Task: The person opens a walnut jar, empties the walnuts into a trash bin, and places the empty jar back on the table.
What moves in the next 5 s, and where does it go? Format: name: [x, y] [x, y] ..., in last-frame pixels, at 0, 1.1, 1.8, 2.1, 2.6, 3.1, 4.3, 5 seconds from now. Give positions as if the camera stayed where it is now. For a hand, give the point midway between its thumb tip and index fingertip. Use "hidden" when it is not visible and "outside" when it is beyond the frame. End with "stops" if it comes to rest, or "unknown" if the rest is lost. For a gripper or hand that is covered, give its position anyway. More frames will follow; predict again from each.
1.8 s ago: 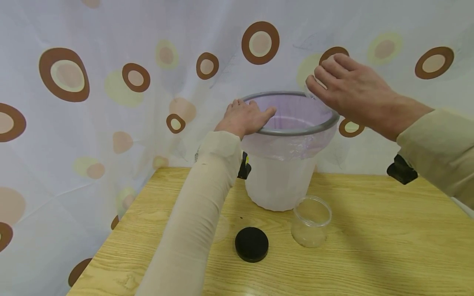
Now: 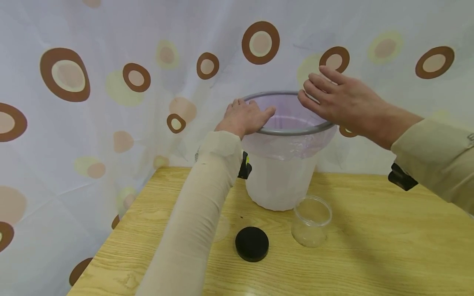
clear plastic jar: hidden [336, 92] [337, 96] [343, 99] [353, 111] [354, 130] [335, 184] [316, 221]
right hand: [326, 101] [342, 97] [336, 101] [343, 104] [349, 115] [347, 137] [331, 184] [314, 220]

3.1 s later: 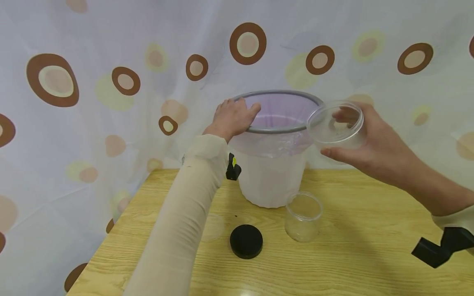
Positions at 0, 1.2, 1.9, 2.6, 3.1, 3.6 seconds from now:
clear plastic jar: [338, 126] [322, 178] [305, 215] [294, 246] [291, 252] [293, 252]
right hand: [332, 133] [318, 179] [302, 214] [293, 243] [291, 248] [292, 248]

